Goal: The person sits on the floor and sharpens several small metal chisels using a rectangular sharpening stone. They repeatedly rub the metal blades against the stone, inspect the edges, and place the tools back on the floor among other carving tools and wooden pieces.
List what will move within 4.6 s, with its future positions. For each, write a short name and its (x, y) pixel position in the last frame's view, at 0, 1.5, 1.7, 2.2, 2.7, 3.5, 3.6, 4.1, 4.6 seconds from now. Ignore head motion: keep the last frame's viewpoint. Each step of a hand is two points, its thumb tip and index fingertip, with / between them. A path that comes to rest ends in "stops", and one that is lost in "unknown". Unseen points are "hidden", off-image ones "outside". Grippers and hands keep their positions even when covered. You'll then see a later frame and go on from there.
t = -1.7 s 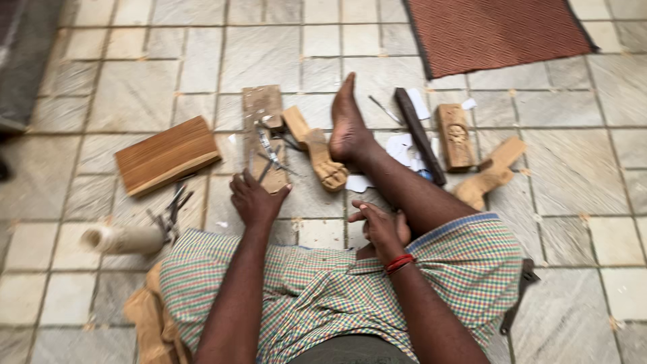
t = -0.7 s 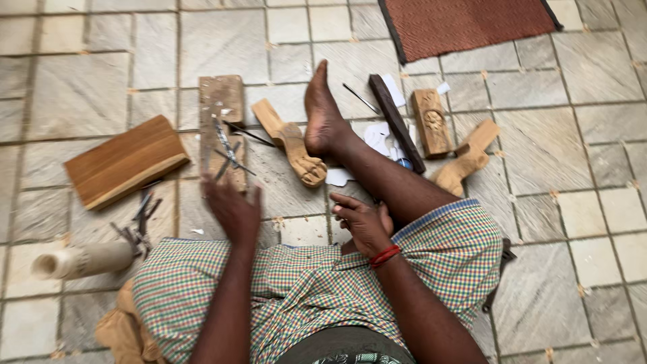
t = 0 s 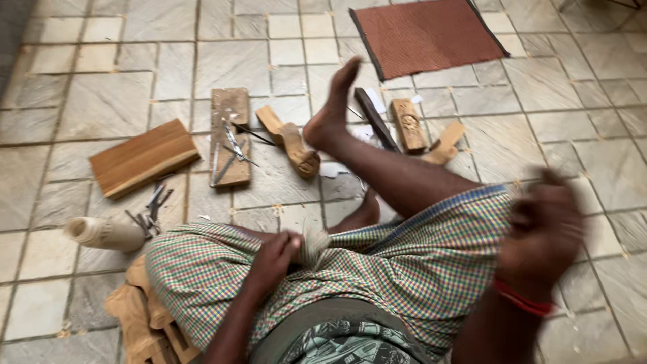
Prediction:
dark rectangular sharpening stone: hidden (483, 175) (422, 150) (286, 189) (285, 189) (287, 190) (289, 191) (291, 195) (285, 191)
small thin metal chisel: hidden (518, 181) (453, 176) (303, 166) (283, 184) (280, 189) (282, 191) (284, 193) (269, 163)
worn notched wooden plank: (231, 136) (248, 134) (248, 138) (233, 127) stops
left hand: (296, 242)/(299, 242) (257, 181)/(219, 167) (267, 182)/(227, 171) (280, 192)/(285, 182) (282, 195)/(281, 184) (285, 197)/(282, 185) (286, 196)/(283, 184) (286, 195)/(285, 185) (280, 192)/(279, 184)
right hand: (558, 181)/(544, 172) (494, 178)/(502, 178) (442, 147)/(445, 142) (289, 173)/(291, 174) (287, 187)/(278, 177) (283, 188)/(282, 184) (283, 187)/(283, 184) (284, 185)/(286, 186) (285, 185)/(290, 187)

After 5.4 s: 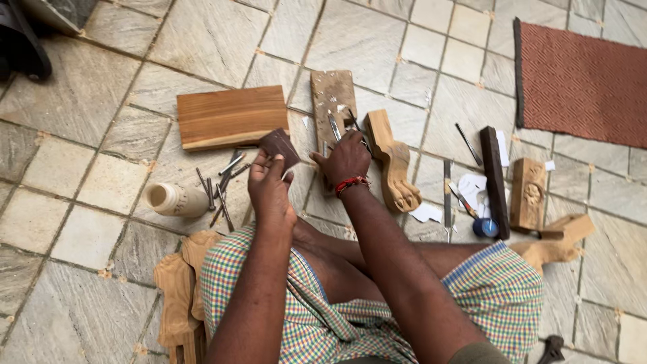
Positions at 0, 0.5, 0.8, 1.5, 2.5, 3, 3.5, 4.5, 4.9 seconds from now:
dark rectangular sharpening stone: (280, 150) (292, 157) (296, 157) (309, 154) (351, 157) (348, 157) (350, 161) (350, 165) (349, 158)
small thin metal chisel: (355, 122) (372, 151) (382, 168) hidden hidden hidden hidden hidden hidden
worn notched wooden plank: (336, 123) (331, 134) (342, 136) stops
long shiny steel chisel: (335, 127) (335, 127) (335, 127) (332, 147) (335, 153) stops
left hand: (277, 156)/(270, 147) (290, 162)/(283, 151) (293, 161)/(287, 151) (308, 160)/(298, 149) (351, 172)/(346, 147) (347, 169)/(344, 150) (349, 170)/(345, 148) (346, 163)/(345, 150) (344, 156)/(344, 151)
right hand: (311, 156)/(350, 140) (329, 179)/(353, 168) (370, 168)/(378, 160) (323, 178)/(332, 179) (364, 164)/(363, 164) (367, 161)/(362, 163) (365, 168)/(361, 169) stops

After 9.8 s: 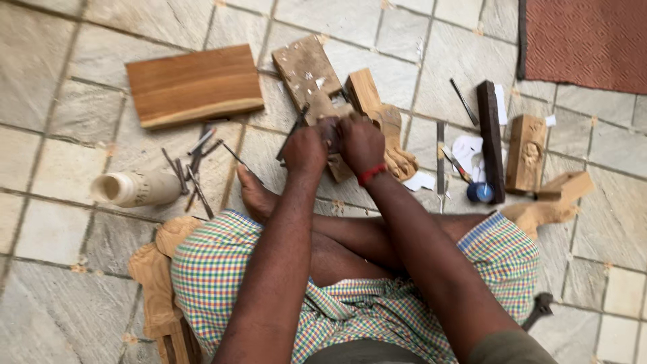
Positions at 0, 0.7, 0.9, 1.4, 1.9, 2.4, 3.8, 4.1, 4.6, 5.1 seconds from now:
dark rectangular sharpening stone: (328, 131) (333, 137) (331, 137) (329, 137) (327, 141) (317, 133) hidden hidden hidden (352, 136)
small thin metal chisel: hidden hidden hidden hidden hidden (352, 143) (165, 14) (158, 11) (259, 85) (380, 173)
left hand: (324, 132)/(319, 135) (325, 137)/(323, 142) (323, 139)/(322, 145) (322, 131)/(319, 144) (321, 135)/(319, 148) (325, 145)/(326, 125) (241, 116)/(229, 106) (249, 119)/(239, 110) (280, 109)/(271, 95) (376, 163)/(370, 159)
right hand: (343, 136)/(345, 136) (346, 146)/(345, 145) (342, 139)/(345, 143) (340, 140)/(338, 143) (339, 135)/(338, 135) (361, 151)/(355, 146) (177, 15)/(175, 7) (171, 11)/(169, 5) (318, 101)/(310, 100) (380, 175)/(381, 163)

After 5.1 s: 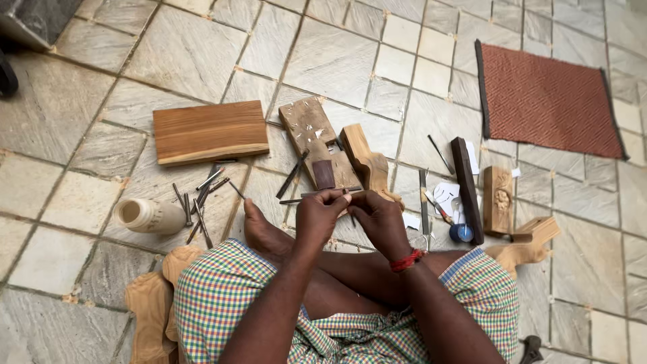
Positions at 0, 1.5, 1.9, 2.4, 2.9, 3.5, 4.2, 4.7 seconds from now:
small thin metal chisel: (350, 207) hidden hidden (338, 174) hidden hidden hidden hidden
left hand: (346, 197)/(341, 195) (320, 182)/(315, 169) (318, 181)/(315, 169) (314, 182)/(316, 173) (314, 178)/(315, 172) (315, 176)/(315, 175) (315, 176)/(316, 171) (314, 182)/(313, 181)
right hand: (350, 208)/(351, 198) (338, 184)/(335, 180) (341, 187)/(333, 180) (341, 174)/(336, 170) (333, 177)/(331, 179) stops

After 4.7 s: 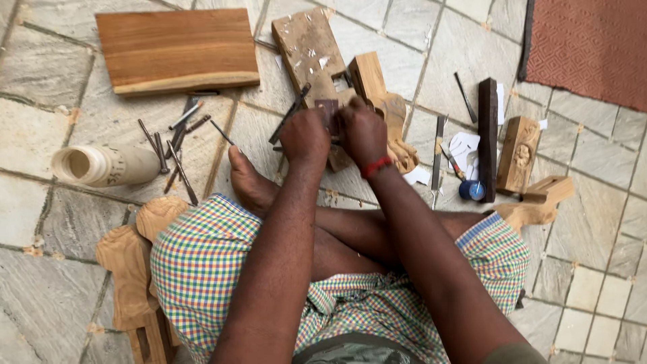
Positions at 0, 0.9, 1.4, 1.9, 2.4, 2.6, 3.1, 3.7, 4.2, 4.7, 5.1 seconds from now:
dark rectangular sharpening stone: (327, 116) (325, 110) (328, 114) (330, 114) (328, 104) (330, 112) (330, 115) (331, 111) (328, 115) (347, 101) (340, 117)
small thin metal chisel: hidden hidden hidden hidden hidden hidden hidden hidden (363, 115) (376, 118) (352, 129)
left hand: (318, 122)/(317, 121) (322, 112)/(320, 121) (321, 115)/(322, 115) (322, 116)/(324, 113) (321, 112)/(319, 121) (324, 111)/(321, 118) (326, 108)/(321, 117) (327, 109)/(322, 116) (328, 123)/(315, 95) (336, 102)/(321, 93) (332, 126)/(330, 114)
right hand: (341, 124)/(339, 124) (341, 121)/(341, 123) (342, 120)/(342, 123) (345, 120)/(345, 122) (345, 123)/(346, 126) (343, 125)/(345, 123) (344, 121)/(343, 120) (344, 120)/(343, 120) (369, 127)/(367, 114) (375, 140)/(375, 125) (363, 147)/(358, 131)

